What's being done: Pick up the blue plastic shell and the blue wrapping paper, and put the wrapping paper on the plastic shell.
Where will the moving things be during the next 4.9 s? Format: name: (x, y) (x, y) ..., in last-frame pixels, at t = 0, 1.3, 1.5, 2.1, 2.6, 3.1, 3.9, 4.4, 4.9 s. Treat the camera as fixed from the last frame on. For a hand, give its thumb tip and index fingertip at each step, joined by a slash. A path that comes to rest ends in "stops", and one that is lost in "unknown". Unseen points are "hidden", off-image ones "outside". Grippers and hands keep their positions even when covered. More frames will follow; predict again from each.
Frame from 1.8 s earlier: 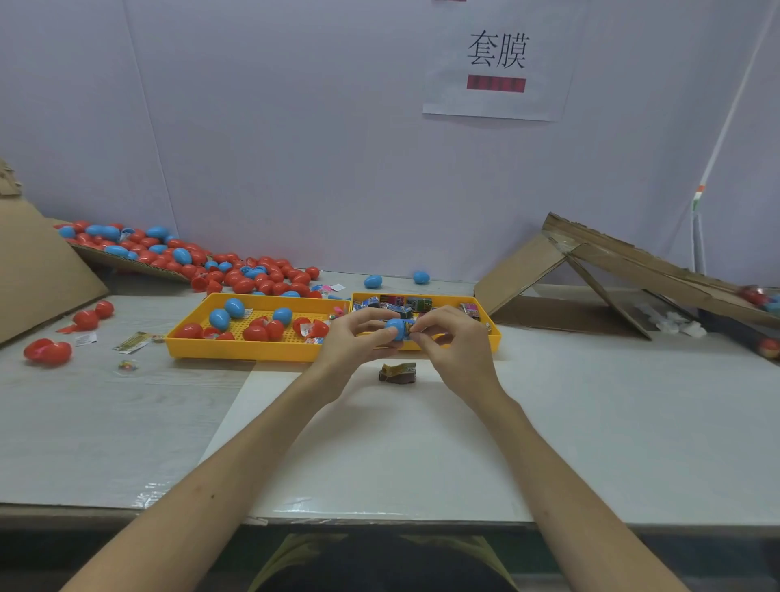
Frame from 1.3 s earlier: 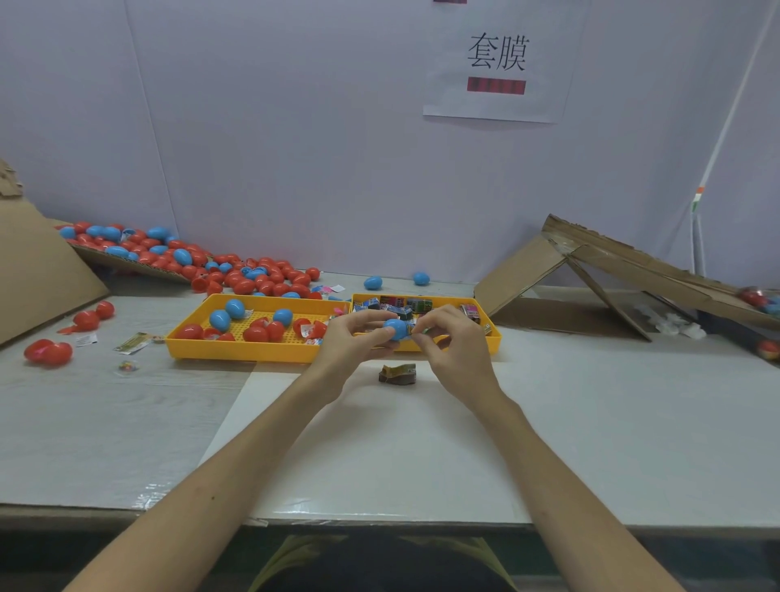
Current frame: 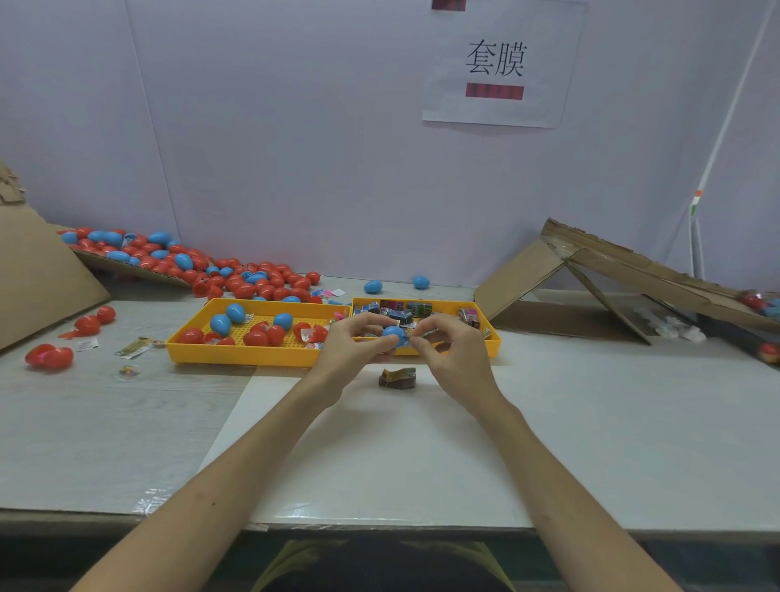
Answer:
blue plastic egg shell: (394, 336) (408, 337) (408, 339) (397, 330) (397, 327) (403, 330) (410, 331) (411, 342) (415, 350)
left hand: (400, 335)/(399, 323) (399, 333)/(404, 327) (402, 333)/(407, 325) (393, 319)/(413, 324) (392, 316)/(411, 319) (396, 321)/(415, 318) (402, 335)/(412, 309) (407, 346)/(414, 315) (414, 356)/(417, 321)
right hand: (410, 337)/(411, 335) (400, 342)/(408, 321) (399, 345)/(410, 313) (394, 341)/(397, 320) (404, 326)/(403, 316) (413, 325)/(406, 312) (420, 319)/(405, 318) (418, 325)/(407, 329) (411, 330)/(411, 332)

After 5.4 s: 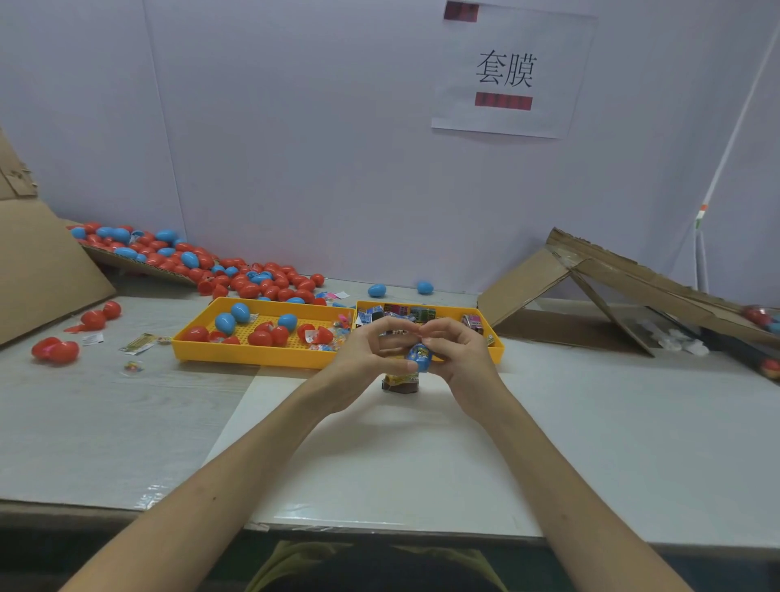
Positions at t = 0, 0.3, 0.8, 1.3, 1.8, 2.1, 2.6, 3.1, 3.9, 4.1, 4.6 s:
blue plastic egg shell: (419, 358) (414, 337) (415, 332) (415, 332) (407, 328) stops
blue wrapping sleeve: (419, 355) (416, 334) (419, 332) (419, 332) (410, 328) (408, 327) (407, 326) (407, 326) (410, 331) (412, 331) (414, 325)
left hand: (419, 369)/(421, 332) (410, 340)/(413, 319) (408, 332)/(417, 315) (409, 332)/(422, 321) (403, 319)/(428, 320) (403, 316)/(423, 322) (401, 314)/(427, 322) (404, 323)/(418, 326) (407, 322)/(421, 330) (407, 322)/(421, 329) (399, 313)/(423, 325)
right hand: (422, 342)/(418, 334) (426, 323)/(414, 324) (430, 320)/(413, 321) (431, 319)/(414, 323) (421, 326)/(413, 320) (411, 336)/(413, 321) (419, 328)/(420, 320) stops

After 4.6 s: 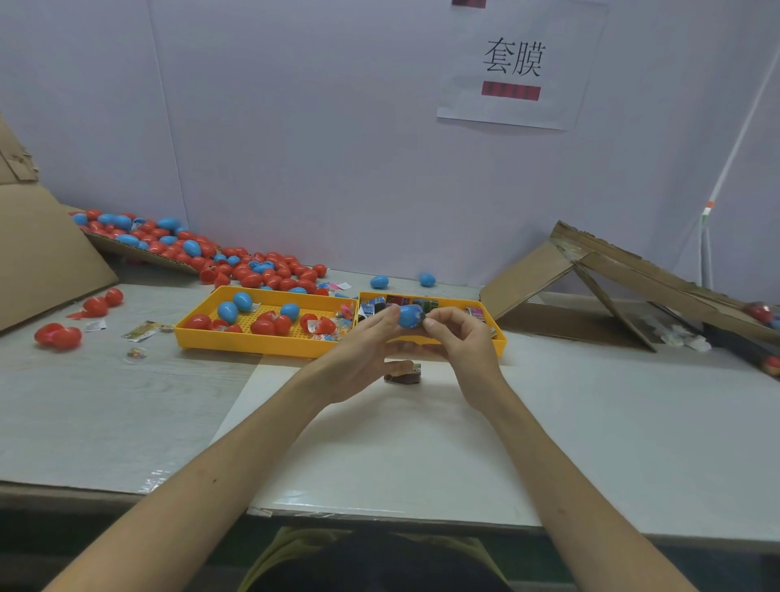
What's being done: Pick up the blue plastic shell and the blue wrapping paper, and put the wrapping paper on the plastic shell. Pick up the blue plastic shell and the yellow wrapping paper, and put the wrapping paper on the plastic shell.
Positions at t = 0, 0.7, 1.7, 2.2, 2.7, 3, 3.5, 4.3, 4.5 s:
blue plastic egg shell: (411, 317) (408, 320) (402, 315) (405, 321) (407, 322) (409, 322) (425, 311) (761, 306) (761, 306)
blue wrapping sleeve: (417, 316) (414, 319) (410, 315) (407, 319) (408, 322) (411, 321) (429, 307) (756, 273) (756, 273)
left hand: (402, 303)/(426, 316) (417, 326)/(419, 307) (395, 305)/(409, 306) (392, 307)/(419, 308) (400, 306)/(412, 310) (413, 325)/(412, 309) (393, 307)/(399, 292) (346, 299)/(359, 295) (329, 310)/(339, 293)
right hand: (424, 322)/(423, 324) (424, 325)/(423, 325) (423, 321)/(423, 309) (415, 327)/(419, 314) (417, 323)/(413, 316) (419, 317)/(412, 322) (430, 311)/(428, 309) (449, 310)/(434, 309) (423, 355)/(409, 352)

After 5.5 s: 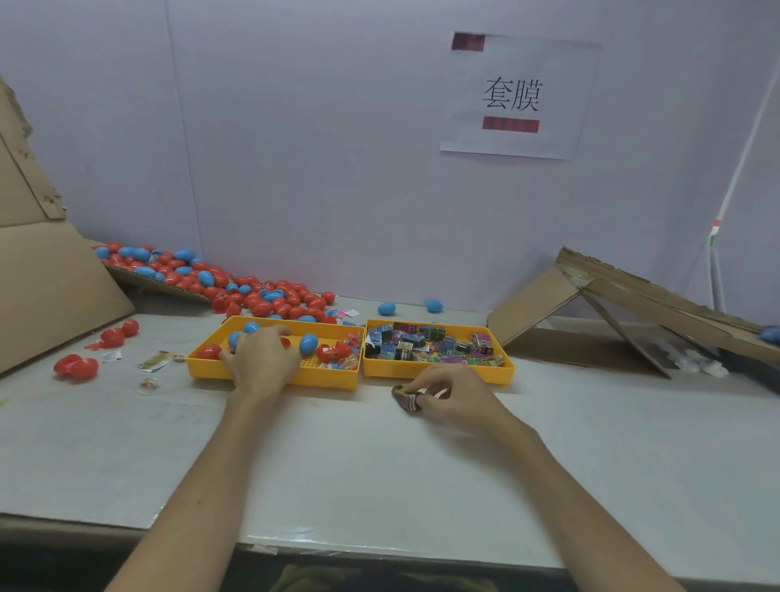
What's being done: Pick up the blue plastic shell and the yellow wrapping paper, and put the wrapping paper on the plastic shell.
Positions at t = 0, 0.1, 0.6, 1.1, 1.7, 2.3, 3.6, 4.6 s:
left hand: (286, 347)/(282, 328) (297, 340)/(289, 321) (310, 349)/(311, 320) (277, 339)/(288, 310) (261, 334)/(256, 318) (313, 341)/(321, 334) (393, 401)/(412, 378) (402, 405)/(413, 392)
right hand: (422, 396)/(403, 391) (422, 394)/(405, 390) (421, 390)/(406, 389) (420, 391)/(407, 389) (421, 390)/(408, 389) (423, 389)/(410, 387) (420, 400)/(409, 397) (433, 407)/(427, 402)

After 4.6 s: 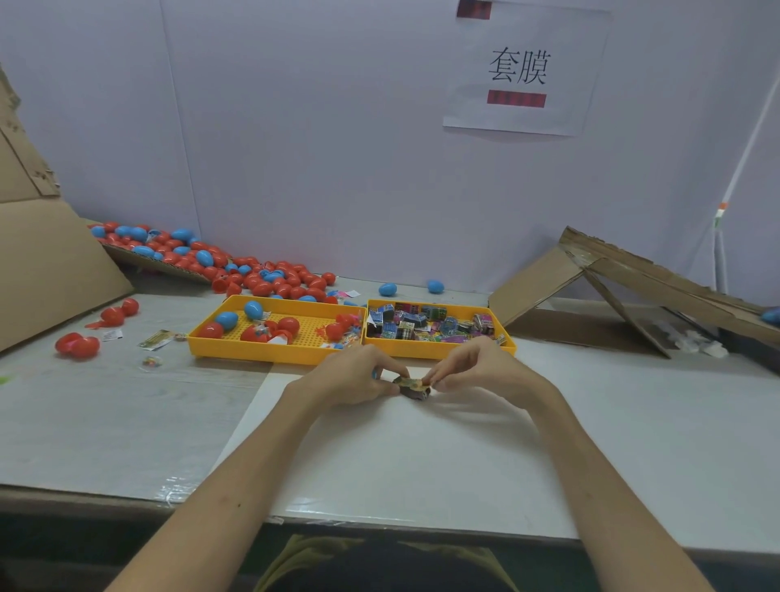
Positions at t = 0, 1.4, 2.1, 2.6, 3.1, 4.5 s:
blue plastic egg shell: hidden (381, 363) (374, 344) (372, 344) (380, 360) (394, 336)
yellow wrapping sleeve: (416, 383) (416, 351) (414, 338) (408, 334) (408, 332) (421, 329)
left hand: (404, 383)/(414, 370) (413, 341)/(408, 354) (408, 333)/(399, 347) (401, 334)/(394, 349) (404, 337)/(402, 354) (392, 328)/(405, 324)
right hand: (435, 384)/(429, 379) (413, 333)/(417, 323) (414, 342)/(419, 339) (412, 337)/(414, 334) (415, 333)/(413, 321) (441, 337)/(424, 302)

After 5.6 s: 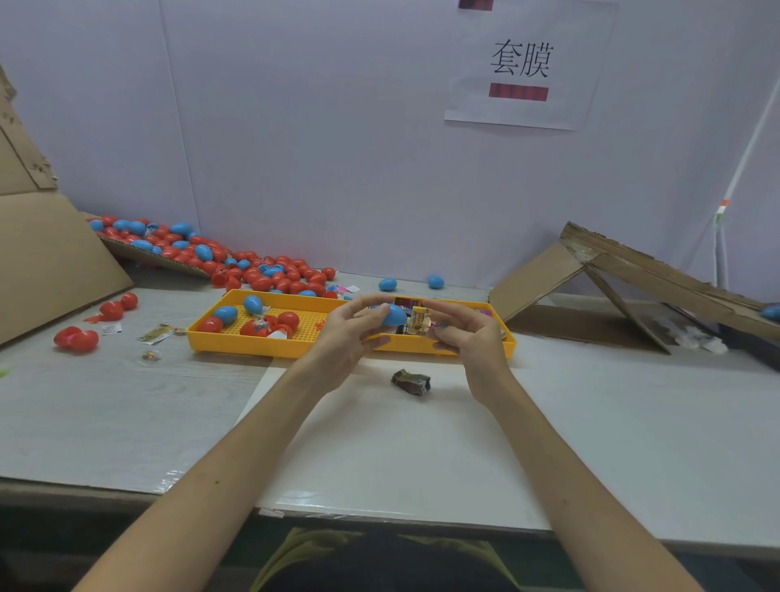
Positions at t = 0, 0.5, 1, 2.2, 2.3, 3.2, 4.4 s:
blue plastic egg shell: (392, 316) (400, 325) (405, 332) (403, 324) (403, 325) (403, 330) (410, 330)
left hand: (390, 306)/(397, 299) (401, 312)/(406, 312) (407, 322)/(416, 323) (408, 319)/(415, 312) (407, 319)/(415, 310) (409, 324)/(410, 314) (404, 326)/(409, 317)
right hand: (436, 332)/(424, 303) (435, 332)/(422, 304) (422, 330)/(423, 311) (420, 323)/(420, 319) (421, 322)/(421, 318) (418, 323)/(418, 321) (410, 331)/(418, 304)

